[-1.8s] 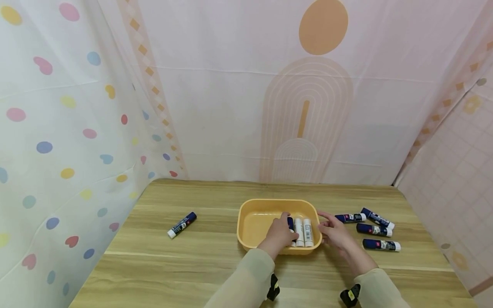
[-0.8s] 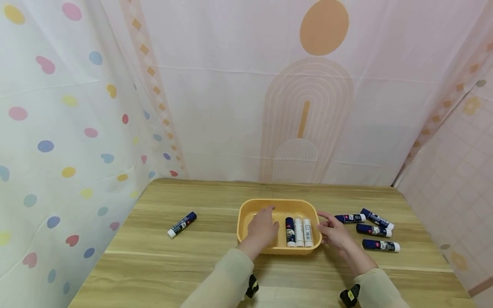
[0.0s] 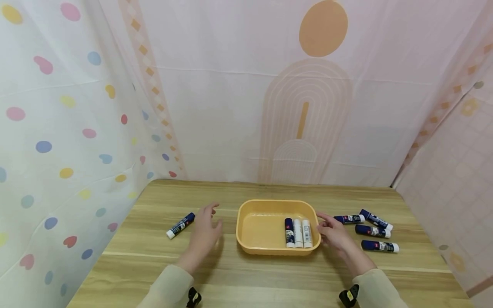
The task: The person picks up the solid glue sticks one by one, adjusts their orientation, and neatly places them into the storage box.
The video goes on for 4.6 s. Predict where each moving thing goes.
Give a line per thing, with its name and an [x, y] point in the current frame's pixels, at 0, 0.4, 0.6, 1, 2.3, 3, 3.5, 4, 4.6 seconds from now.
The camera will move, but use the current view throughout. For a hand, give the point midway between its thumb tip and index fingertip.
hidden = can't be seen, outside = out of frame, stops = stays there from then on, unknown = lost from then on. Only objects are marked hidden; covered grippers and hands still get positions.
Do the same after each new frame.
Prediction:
blue glue stick with white base: [181, 225] [181, 225] [182, 225] [183, 225] [189, 217] [199, 215] [212, 209] [241, 209] [263, 217]
left hand: [210, 210] [188, 217] [180, 217] [176, 215] [183, 207] [193, 206] [203, 199] [230, 200] [254, 207]

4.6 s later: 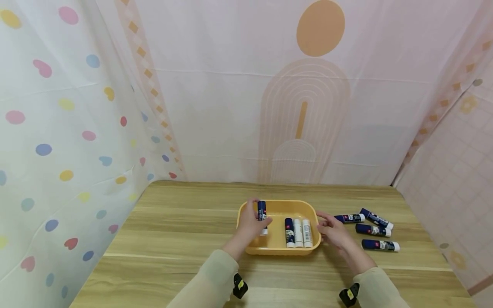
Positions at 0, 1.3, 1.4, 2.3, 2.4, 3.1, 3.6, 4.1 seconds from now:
blue glue stick with white base: [263, 217] [280, 232] stops
left hand: [254, 207] [273, 224] [273, 224] [263, 216] [258, 213] [225, 214] [228, 219] [226, 219]

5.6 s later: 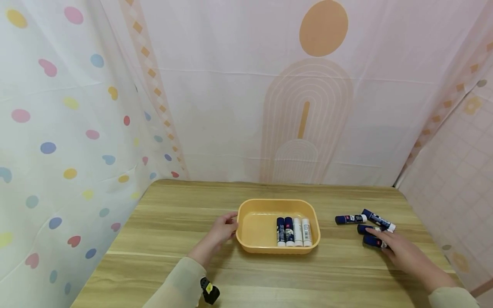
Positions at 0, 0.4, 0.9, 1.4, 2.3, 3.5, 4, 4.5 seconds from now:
blue glue stick with white base: [380, 244] [378, 237] [372, 233] [362, 230] [302, 223] [274, 227] stops
right hand: [361, 238] [359, 231] [353, 222] [347, 218] [288, 211] [258, 221] [258, 222] [257, 226]

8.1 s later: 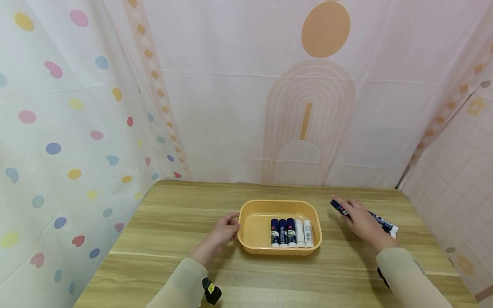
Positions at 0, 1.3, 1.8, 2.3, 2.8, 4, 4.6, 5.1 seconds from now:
blue glue stick with white base: [343, 211] [328, 213] [309, 215] [292, 220] [272, 226] [267, 232] stops
right hand: [324, 206] [313, 203] [294, 205] [276, 210] [256, 217] [251, 225] [251, 222] [272, 218]

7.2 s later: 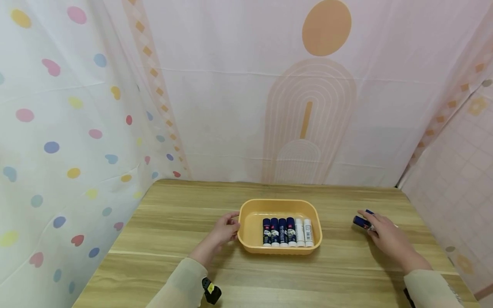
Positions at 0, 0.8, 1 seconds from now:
blue glue stick with white base: [368, 226] [346, 226] [344, 226]
right hand: [350, 220] [326, 215] [325, 215]

